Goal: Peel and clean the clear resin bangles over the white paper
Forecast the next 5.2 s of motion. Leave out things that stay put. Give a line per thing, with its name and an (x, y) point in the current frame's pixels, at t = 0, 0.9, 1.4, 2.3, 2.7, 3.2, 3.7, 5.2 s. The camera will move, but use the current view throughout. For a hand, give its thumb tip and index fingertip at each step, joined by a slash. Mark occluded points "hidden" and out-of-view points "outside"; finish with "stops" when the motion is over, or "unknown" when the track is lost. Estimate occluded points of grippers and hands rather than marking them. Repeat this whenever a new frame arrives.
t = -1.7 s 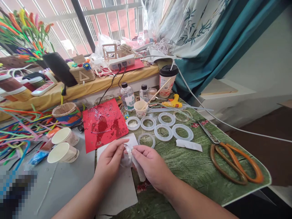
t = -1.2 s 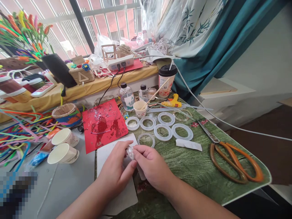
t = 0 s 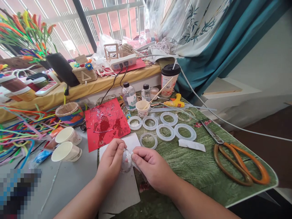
clear resin bangle: (126, 161) (127, 158) (130, 164) (129, 160) (130, 151) (123, 153) (121, 151) hidden
small white sandpaper strip: (137, 165) (136, 161) (144, 171) (145, 165) (144, 160) (138, 158) (138, 157) hidden
left hand: (123, 144)/(125, 152) (125, 141)/(127, 148) (129, 146)/(125, 160) (128, 144)/(126, 155) (127, 146)/(129, 137) (116, 141)/(132, 140) (115, 138)/(125, 135) (122, 142)/(122, 144)
right hand: (128, 154)/(131, 167) (131, 149)/(132, 161) (129, 152)/(130, 161) (134, 147)/(135, 158) (136, 142)/(138, 152) (132, 146)/(132, 161) (132, 146)/(128, 149) (125, 170)/(117, 174)

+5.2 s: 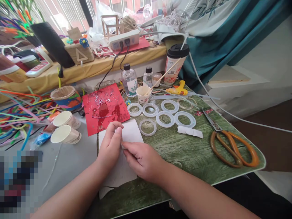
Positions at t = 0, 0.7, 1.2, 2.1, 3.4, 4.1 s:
clear resin bangle: hidden (119, 142) (120, 137) (117, 148) (120, 153) (122, 152)
small white sandpaper strip: hidden hidden (133, 132) (128, 134) (130, 134) (131, 137)
left hand: (121, 127)/(121, 129) (116, 122)/(118, 129) (130, 134)/(129, 129) (126, 129)/(125, 128) (133, 132)/(131, 133) (132, 132)/(133, 137)
right hand: (124, 152)/(117, 156) (124, 152)/(112, 151) (130, 133)/(132, 140) (127, 143)/(125, 151) (127, 138)/(126, 143) (127, 140)/(128, 148)

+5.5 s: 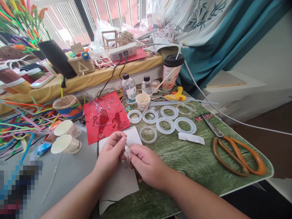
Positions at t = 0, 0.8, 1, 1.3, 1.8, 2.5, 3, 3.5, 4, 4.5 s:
clear resin bangle: (127, 155) (130, 146) (129, 147) (128, 146) (130, 144) (133, 145) (127, 145) (131, 141) (129, 145) (134, 147)
small white sandpaper strip: (129, 152) (133, 143) (130, 149) (130, 150) (132, 145) (134, 144) (127, 153) (133, 140) (129, 150) (136, 142)
left hand: (128, 136)/(125, 137) (129, 146)/(136, 138) (126, 141)/(133, 133) (128, 145)/(134, 134) (128, 144)/(135, 134) (136, 149)/(136, 134) (124, 139)/(131, 134) (128, 141)/(135, 135) (126, 139)/(133, 135) (139, 153)/(136, 131)
right hand: (129, 155)/(130, 165) (132, 143)/(134, 153) (131, 153)/(135, 163) (130, 153)/(134, 162) (132, 151)/(135, 161) (134, 144)/(134, 154) (128, 156)/(132, 167) (131, 150)/(133, 161) (131, 154)/(131, 164) (134, 143)/(135, 154)

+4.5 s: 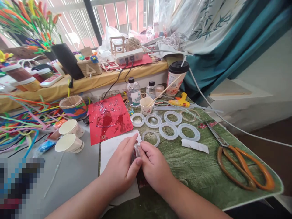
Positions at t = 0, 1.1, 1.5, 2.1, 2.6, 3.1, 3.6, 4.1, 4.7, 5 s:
clear resin bangle: (137, 151) (134, 149) (133, 146) (133, 147) (133, 147) (131, 147) (135, 149) (133, 149) (133, 150) (134, 148)
small white sandpaper strip: (138, 147) (136, 147) (134, 146) (134, 146) (134, 147) (132, 153) (137, 145) (134, 150) (134, 151) (136, 147)
left hand: (142, 158)/(139, 135) (136, 152)/(140, 141) (133, 150)/(137, 139) (131, 146)/(136, 138) (130, 144)/(135, 139) (130, 145)/(135, 136) (134, 149)/(138, 137) (129, 144)/(136, 137) (130, 144)/(137, 137) (131, 143)/(137, 138)
right hand: (137, 147)/(137, 158) (135, 151)/(138, 163) (134, 155)/(133, 164) (136, 153)/(137, 164) (135, 153)/(136, 164) (133, 158)/(136, 168) (135, 149)/(138, 160) (135, 155)/(138, 167) (134, 157)/(138, 168) (136, 153)/(137, 164)

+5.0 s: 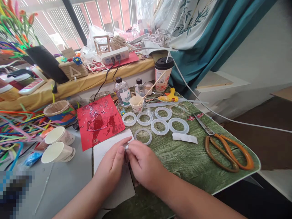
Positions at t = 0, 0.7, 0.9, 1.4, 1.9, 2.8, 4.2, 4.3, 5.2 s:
clear resin bangle: (126, 148) (123, 147) (127, 146) (128, 146) (122, 150) (127, 148) (125, 155) (128, 155) (124, 148)
small white sandpaper strip: (127, 147) (121, 155) (127, 146) (129, 143) (122, 156) (128, 144) (128, 144) (130, 143) (125, 147)
left hand: (123, 143)/(129, 137) (121, 145)/(126, 135) (123, 144)/(129, 138) (123, 143)/(129, 138) (119, 141)/(127, 135) (129, 149)/(130, 135) (123, 143)/(128, 138) (127, 146)/(130, 139) (125, 149)/(130, 137)
right hand: (128, 153)/(129, 164) (124, 163)/(119, 169) (127, 155)/(126, 166) (127, 155)/(123, 162) (123, 160)/(122, 170) (129, 146)/(132, 157) (130, 146)/(131, 159) (131, 144)/(132, 155) (124, 167)/(122, 173)

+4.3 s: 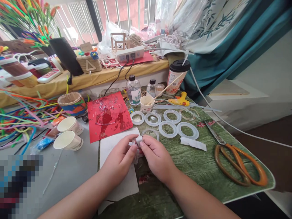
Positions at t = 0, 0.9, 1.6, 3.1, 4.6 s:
clear resin bangle: (136, 152) (133, 145) (143, 143) (133, 150) (133, 144)
large white paper sheet: (125, 180) (125, 180) (125, 180) (128, 174) (130, 181)
right hand: (140, 142)/(140, 153) (132, 163)/(130, 168) (139, 144)/(135, 144) (134, 163)/(136, 168) (137, 147)/(138, 158)

